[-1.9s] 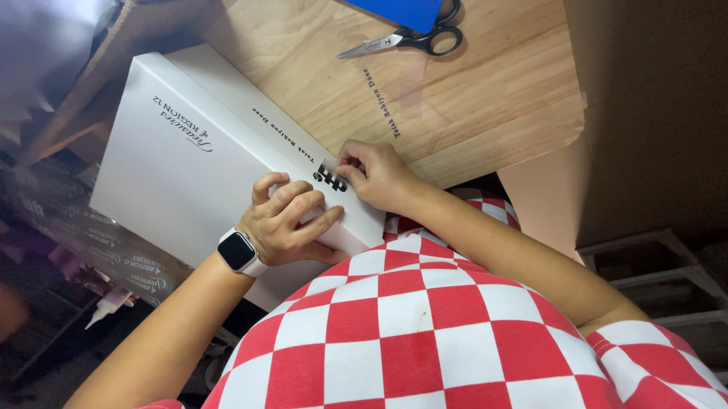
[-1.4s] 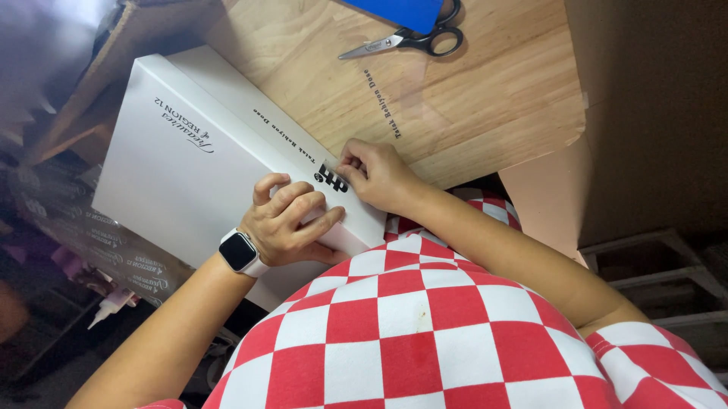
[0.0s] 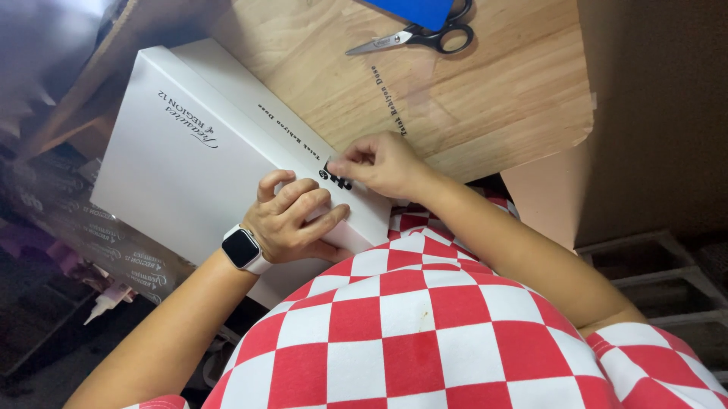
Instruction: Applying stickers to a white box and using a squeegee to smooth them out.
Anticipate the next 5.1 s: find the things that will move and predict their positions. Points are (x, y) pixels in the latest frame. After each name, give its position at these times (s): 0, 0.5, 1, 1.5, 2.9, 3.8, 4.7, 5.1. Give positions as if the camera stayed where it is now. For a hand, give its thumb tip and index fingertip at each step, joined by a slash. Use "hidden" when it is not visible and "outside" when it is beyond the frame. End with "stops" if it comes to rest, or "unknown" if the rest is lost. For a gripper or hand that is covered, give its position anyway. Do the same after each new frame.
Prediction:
right hand: (334, 167)/(339, 167) (342, 166)/(345, 167) (347, 165)/(350, 170) (348, 165)/(351, 172) (342, 158)/(349, 167) (343, 161)/(353, 168) stops

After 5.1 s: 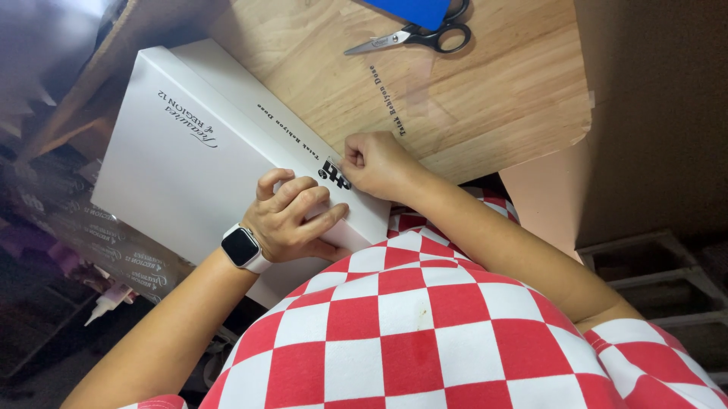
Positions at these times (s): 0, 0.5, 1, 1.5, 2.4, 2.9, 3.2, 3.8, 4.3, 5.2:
right hand: (344, 160)/(357, 169) (351, 152)/(356, 178) (351, 172)/(349, 171) (350, 165)/(346, 167) (357, 181)/(350, 172) (356, 172)/(350, 174) (353, 169)/(350, 174) stops

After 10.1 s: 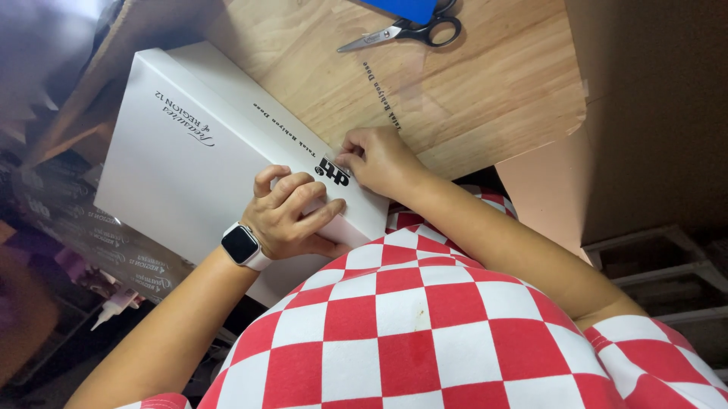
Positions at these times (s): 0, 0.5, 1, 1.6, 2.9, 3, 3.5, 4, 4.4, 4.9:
white printed box: (224, 166) (224, 165) (223, 164) (220, 165) (221, 174) (218, 174) (216, 200) (217, 198) (226, 202) (233, 252)
clear sticker transfer film: (334, 159) (338, 159) (338, 159) (338, 161) (341, 173) (337, 172) (330, 185) (313, 219) (320, 249) (344, 281)
left hand: (354, 251)/(339, 204) (355, 246)/(338, 203) (354, 247)/(338, 203) (351, 249)/(338, 204) (358, 255)/(338, 207) (357, 253)/(337, 205) (354, 298)/(302, 274) (333, 272)/(326, 244) (344, 249)/(337, 234) (323, 311)/(337, 289)
right hand: (342, 154)/(344, 156) (344, 158)/(340, 160) (347, 164)/(350, 166) (348, 162)/(353, 168) (348, 165)/(354, 166) (348, 167)/(350, 170) (355, 166)/(358, 160) (349, 161)/(354, 160) (351, 168)/(356, 163) (362, 137)/(359, 127)

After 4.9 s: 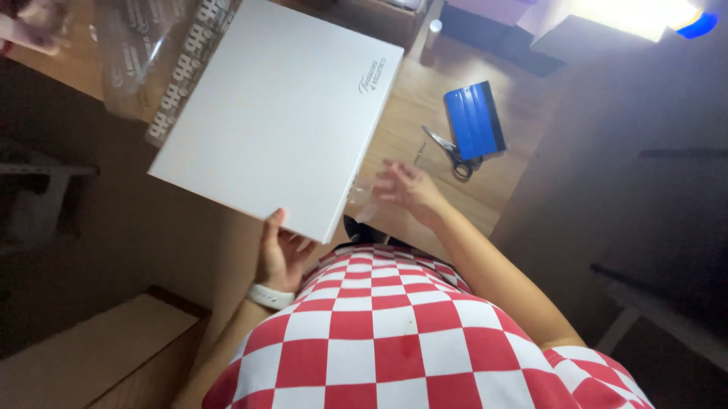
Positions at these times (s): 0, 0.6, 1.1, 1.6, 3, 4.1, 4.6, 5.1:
white printed box: (282, 119) (278, 130) (276, 95) (283, 74) (342, 43) (313, 40) (307, 33) (305, 37)
clear sticker transfer film: (358, 193) (358, 193) (358, 193) (358, 193) (357, 102) (353, 106) stops
left hand: (282, 210)/(290, 213) (259, 216)/(197, 212) (296, 211)/(234, 168) (319, 178)/(266, 115) (328, 122)/outside (323, 122)/outside (341, 115)/outside (331, 123)/outside
right hand: (391, 163)/(383, 161) (408, 109)/(406, 95) (416, 101)/(400, 94) (419, 78)/(400, 80) (352, 104)/(357, 116) (354, 109)/(361, 119) (352, 114)/(359, 121) (351, 116)/(362, 122)

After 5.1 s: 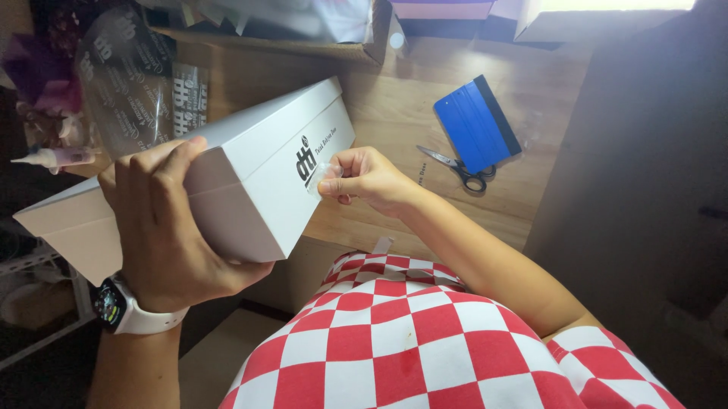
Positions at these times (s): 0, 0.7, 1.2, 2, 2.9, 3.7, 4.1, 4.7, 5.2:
left hand: (278, 241)/(192, 141) (279, 243)/(194, 145) (279, 241)/(197, 149) (279, 243)/(195, 153) (285, 249)/(197, 158) stops
right hand: (320, 190)/(334, 189) (319, 189)/(325, 196) (316, 191)/(346, 203) (318, 191)/(348, 199) (337, 180)/(338, 200) (317, 193)/(332, 199) (314, 192)/(331, 193) stops

